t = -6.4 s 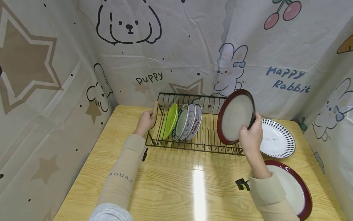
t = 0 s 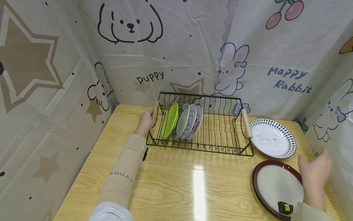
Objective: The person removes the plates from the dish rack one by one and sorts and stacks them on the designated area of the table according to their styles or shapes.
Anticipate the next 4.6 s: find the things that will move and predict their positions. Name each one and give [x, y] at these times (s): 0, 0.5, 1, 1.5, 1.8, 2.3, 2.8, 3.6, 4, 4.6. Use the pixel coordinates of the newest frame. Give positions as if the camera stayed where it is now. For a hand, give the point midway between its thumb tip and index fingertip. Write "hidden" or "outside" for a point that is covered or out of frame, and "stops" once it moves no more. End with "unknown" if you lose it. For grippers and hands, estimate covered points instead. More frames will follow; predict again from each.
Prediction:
left hand: [152, 112] [152, 112] [153, 111] [152, 111] [152, 111] [152, 112] [161, 111] [170, 127] [169, 128] [166, 125]
right hand: [304, 151] [270, 121] [246, 123] [241, 126] stops

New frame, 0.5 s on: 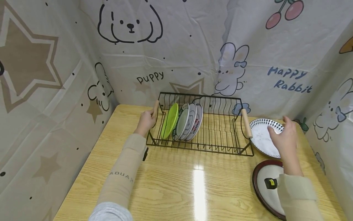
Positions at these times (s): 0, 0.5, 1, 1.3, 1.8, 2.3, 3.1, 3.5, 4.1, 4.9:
lime green plate: [171, 121] [171, 121] [171, 121] [171, 121] [171, 121] [171, 121] [172, 118] [173, 118] [171, 117] [163, 102]
left hand: [152, 112] [153, 112] [152, 111] [152, 111] [152, 112] [161, 111] [170, 127] [169, 128] [166, 125] [154, 109]
right hand: [270, 121] [246, 123] [241, 126] stops

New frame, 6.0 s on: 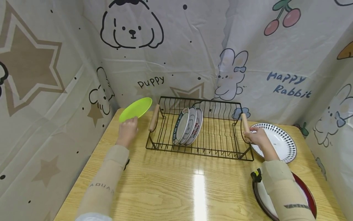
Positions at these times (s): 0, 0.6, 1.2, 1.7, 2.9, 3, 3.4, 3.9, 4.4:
lime green plate: [136, 110] [134, 120] [135, 123] stops
left hand: [133, 121] [133, 128] [134, 132] [138, 139] [138, 138] [138, 136] [137, 121] [161, 114] [178, 123]

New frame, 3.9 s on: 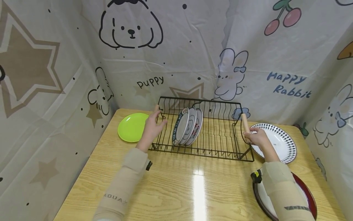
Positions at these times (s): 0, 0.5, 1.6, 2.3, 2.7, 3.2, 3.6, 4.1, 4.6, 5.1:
white plate with teal lettered rim: [181, 126] [182, 124] [182, 122] [180, 122] [176, 120] [169, 107] [161, 101] [144, 108] [130, 120] [117, 136]
left hand: [161, 115] [178, 123] [182, 129] [178, 127] [173, 122] [165, 113] [157, 113] [143, 121] [133, 132] [123, 147]

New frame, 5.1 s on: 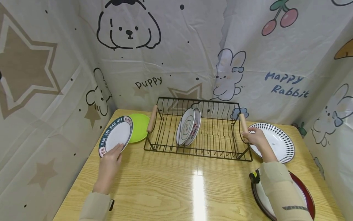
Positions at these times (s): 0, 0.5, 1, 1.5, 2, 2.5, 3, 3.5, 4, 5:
white plate with teal lettered rim: [116, 136] [109, 150] [106, 158] [105, 162] [108, 163] stops
left hand: [121, 147] [114, 159] [112, 166] [112, 170] [114, 173] [115, 175] [117, 174] [121, 142] [151, 122] [186, 123]

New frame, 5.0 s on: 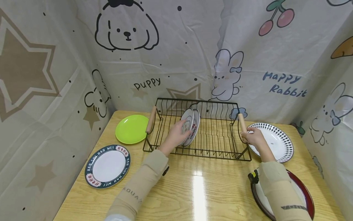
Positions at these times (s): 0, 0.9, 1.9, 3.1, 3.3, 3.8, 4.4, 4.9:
white plate with black line drawing: [187, 123] [186, 123] [183, 124] [166, 106] [160, 102] [143, 107] [125, 125] [116, 145]
left hand: [185, 124] [187, 129] [182, 129] [163, 114] [157, 113] [141, 120] [128, 137] [121, 155]

